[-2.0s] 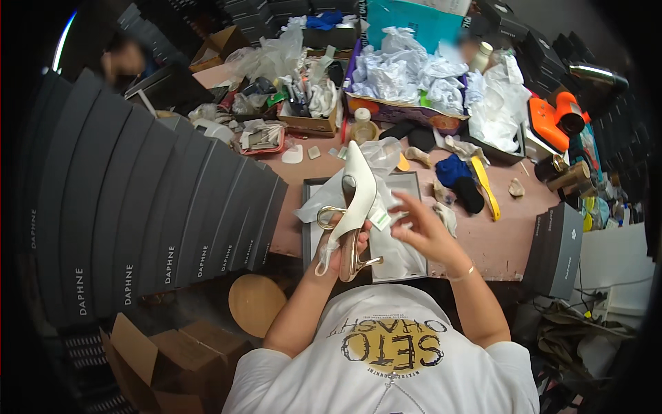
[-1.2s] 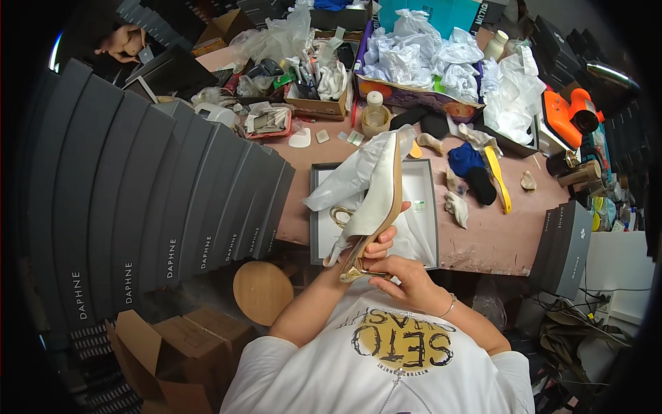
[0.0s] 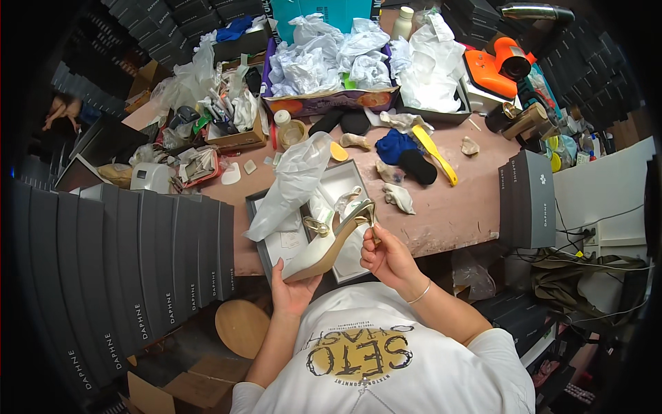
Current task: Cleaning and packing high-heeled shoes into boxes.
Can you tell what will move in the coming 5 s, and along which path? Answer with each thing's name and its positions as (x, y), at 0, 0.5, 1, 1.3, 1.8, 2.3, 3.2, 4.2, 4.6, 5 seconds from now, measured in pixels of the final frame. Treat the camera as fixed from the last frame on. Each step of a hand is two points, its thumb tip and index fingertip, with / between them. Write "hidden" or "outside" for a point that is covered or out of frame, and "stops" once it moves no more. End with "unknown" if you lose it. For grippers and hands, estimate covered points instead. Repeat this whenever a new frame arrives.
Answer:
white slingback high-heeled shoe: (326, 246) (322, 244) (320, 241) (317, 243) (296, 248) (290, 213) (274, 215) stops
white slingback high-heeled shoe: hidden hidden hidden hidden hidden (341, 226) (304, 219) (378, 196) (336, 238) (318, 245)
translucent plastic bag: (292, 184) (292, 184) (292, 184) (292, 184) (292, 184) (308, 172) (303, 167) stops
white tissue wrapping sheet: (350, 254) (350, 254) (350, 254) (350, 254) (350, 254) (340, 220) (306, 247) (342, 202) stops
crumpled white paper ball: hidden hidden hidden hidden hidden hidden hidden (393, 200) (339, 236) (340, 201)
left hand: (279, 259)/(301, 252) (273, 257)/(297, 250) (275, 255)/(299, 254) (270, 260)/(296, 264) (250, 261)/(271, 239) (292, 199)/(273, 185) (273, 244)/(294, 230) (329, 211)/(324, 195) (340, 262)/(340, 233) (326, 267)/(315, 238)
right hand: (379, 223)/(370, 237) (378, 217)/(364, 232) (357, 237)/(361, 192) (358, 227)/(355, 201) (350, 247)/(346, 231) (348, 250)/(351, 220) (314, 283)/(306, 270) (421, 209)/(428, 209) (341, 247)/(338, 221) (340, 225)/(338, 205)

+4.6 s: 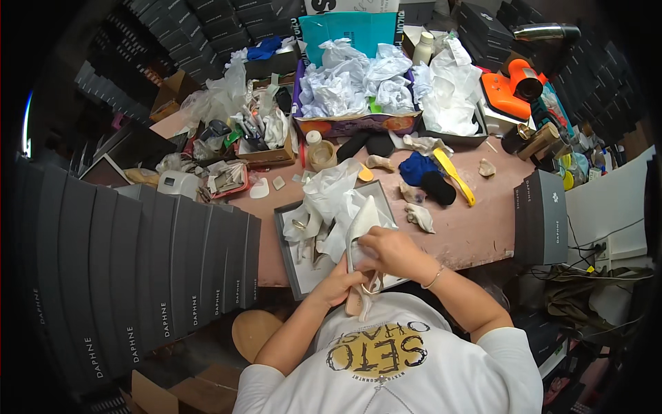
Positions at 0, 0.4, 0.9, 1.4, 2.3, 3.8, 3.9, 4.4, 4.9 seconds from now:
white slingback high-heeled shoe: (361, 254) (342, 260) (348, 261) (347, 267) (355, 266) (352, 253) (359, 257) (362, 259) (365, 253)
crumpled white paper ball: (363, 252) (365, 219) (403, 215) (403, 215) (403, 215) (403, 215) (403, 215) (402, 214) (381, 257)
left hand: (364, 276)/(364, 249) (350, 280)/(340, 254) (322, 244)/(326, 233) (320, 228)/(326, 225) (327, 237)/(343, 231) (335, 252)/(359, 249) (343, 255)/(363, 253) (368, 272)/(369, 261) (371, 273)/(368, 250)
right hand: (365, 262)/(364, 237) (365, 241)/(364, 223) (324, 262)/(335, 254) (328, 281)/(335, 265) (350, 289)/(345, 263) (331, 270)/(346, 261) (340, 279)/(350, 266) (406, 220)/(397, 207) (390, 264)/(385, 234)

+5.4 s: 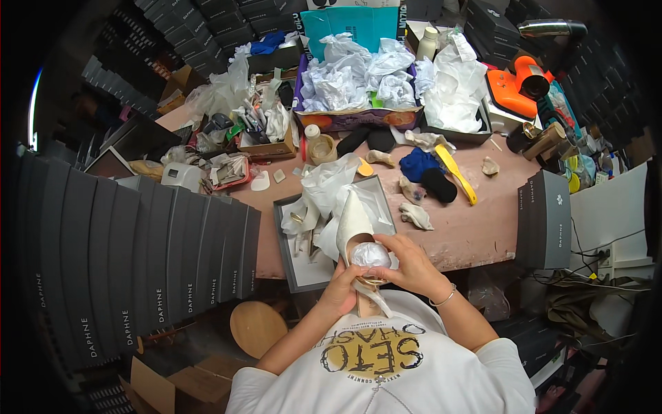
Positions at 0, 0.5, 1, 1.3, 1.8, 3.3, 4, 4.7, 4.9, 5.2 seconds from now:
white slingback high-heeled shoe: (359, 246) (361, 247) (361, 248) (359, 251) (370, 238) (343, 242) (342, 233) (325, 224) (324, 221) (320, 213)
crumpled white paper ball: (369, 258) (368, 255) (365, 245) (360, 246) (367, 226) hidden hidden hidden hidden hidden
small off-white cleaning rag: (416, 215) (416, 215) (416, 215) (416, 215) (416, 215) (414, 213) (414, 234) (324, 142) (325, 143) (358, 126)
left hand: (364, 267)/(361, 243) (363, 266)/(361, 243) (367, 269)/(362, 245) (363, 271)/(358, 248) (364, 253)/(374, 248) (324, 245)/(358, 264) (326, 242)/(362, 249) (313, 235)/(346, 237) (313, 234)/(346, 235) (306, 234)/(339, 221)
right hand: (374, 272)/(378, 239) (372, 267)/(381, 244) (358, 251)/(369, 237) (363, 259)/(367, 238) (380, 224)/(380, 191) (416, 228)/(416, 224) (406, 212)/(410, 214) (316, 135)/(314, 129) (317, 145)/(316, 132) (343, 126)/(350, 113)

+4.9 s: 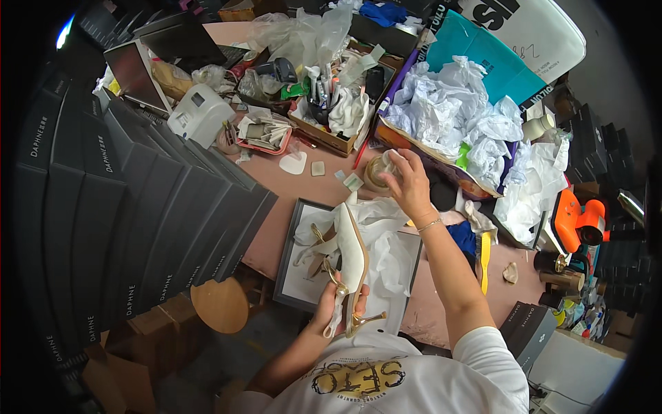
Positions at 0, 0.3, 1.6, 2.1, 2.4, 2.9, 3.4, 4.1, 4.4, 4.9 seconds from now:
white slingback high-heeled shoe: (351, 264) (354, 261) (366, 297) (362, 297) (363, 298) (358, 293) (336, 276) (324, 278) (370, 285) (367, 280)
small off-white cleaning rag: (389, 164) (433, 168) (361, 346) (349, 362) (350, 356) (345, 359) (368, 352) (367, 344) (352, 353) (365, 346)
small clear bottle with white cap: (381, 171) (402, 168) (405, 202) stops
left hand: (332, 271)/(366, 291) (329, 279)/(368, 278) (342, 306)/(375, 322) (337, 305)/(368, 325) (337, 300)/(369, 320) (330, 297)/(367, 313) (327, 275)/(353, 278) (314, 283)/(344, 280) (345, 295)/(362, 286) (329, 290)/(363, 294)
right hand: (386, 172)/(393, 157) (424, 168)/(439, 159) (364, 359)/(362, 350) (354, 369)/(349, 365) (353, 364)/(349, 360) (350, 361)/(346, 357) (368, 362)/(366, 353) (359, 347)/(358, 330) (352, 358)/(351, 350) (368, 356)/(369, 348)

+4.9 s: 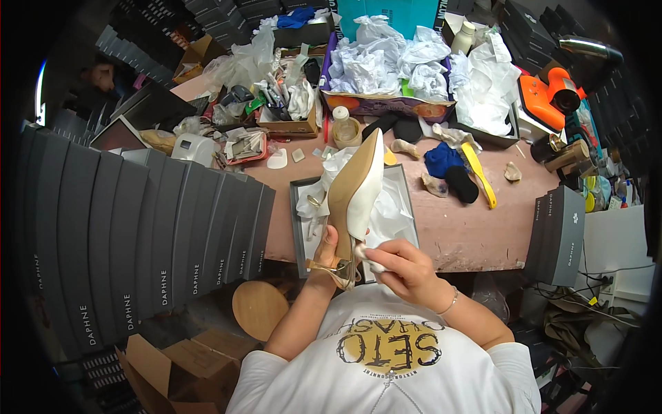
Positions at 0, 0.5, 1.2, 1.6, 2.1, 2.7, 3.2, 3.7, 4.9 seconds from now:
white slingback high-heeled shoe: (313, 209) (313, 209) (313, 209) (313, 209) (313, 209) (313, 209) (313, 209) (313, 209) (328, 197)
white slingback high-heeled shoe: (353, 205) (346, 196) (336, 197) (336, 199) (335, 197) (333, 197) (345, 204) (347, 210) (396, 219)
translucent plastic bag: (338, 166) (338, 166) (338, 166) (338, 166) (338, 166) (338, 166) (338, 166) (338, 166) (355, 169)
small off-white cleaning rag: (368, 258) (350, 251) (354, 295) (355, 277) (353, 261) (351, 281) (363, 266) (350, 282) (411, 267)
left hand: (323, 223)/(357, 223) (316, 216)/(352, 213) (316, 216)/(343, 210) (323, 220)/(331, 200) (323, 219)/(330, 199) (313, 212)/(334, 204) (319, 217)/(353, 215) (337, 217)/(337, 197) (332, 217)/(324, 209)
right hand: (379, 271)/(368, 252) (361, 273)/(349, 255) (368, 297)/(355, 283) (365, 285)/(351, 269) (363, 281)/(350, 263) (363, 290)/(348, 276) (374, 279)/(361, 260) (368, 291)/(352, 279) (413, 265)/(409, 255)

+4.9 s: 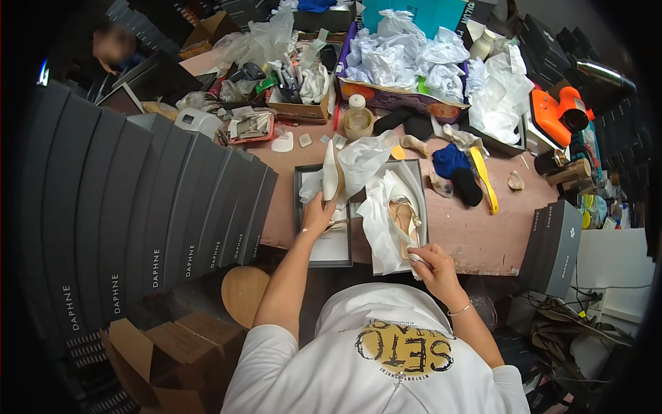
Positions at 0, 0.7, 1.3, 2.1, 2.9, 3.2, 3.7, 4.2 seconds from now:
white slingback high-heeled shoe: (332, 186) (322, 200) (327, 193) (402, 205) (381, 246) (387, 248) (383, 257) (343, 257)
small off-white cleaning rag: (417, 264) (381, 276) (416, 232) (464, 181) (439, 187) (396, 245) (408, 198) (411, 140)
left hand: (334, 207)/(327, 198) (319, 222)/(339, 199) (335, 214)/(341, 196) (382, 232)/(379, 200) (357, 196)/(378, 187) (369, 194)/(388, 186) (360, 205)/(385, 196) (309, 222)/(332, 210)
right hand: (417, 262)/(414, 252) (389, 286)/(377, 271) (415, 246)/(414, 227) (399, 252)/(388, 244) (445, 192)/(437, 182) (398, 261)/(386, 241) (408, 205)/(405, 190) (415, 149)/(414, 140)

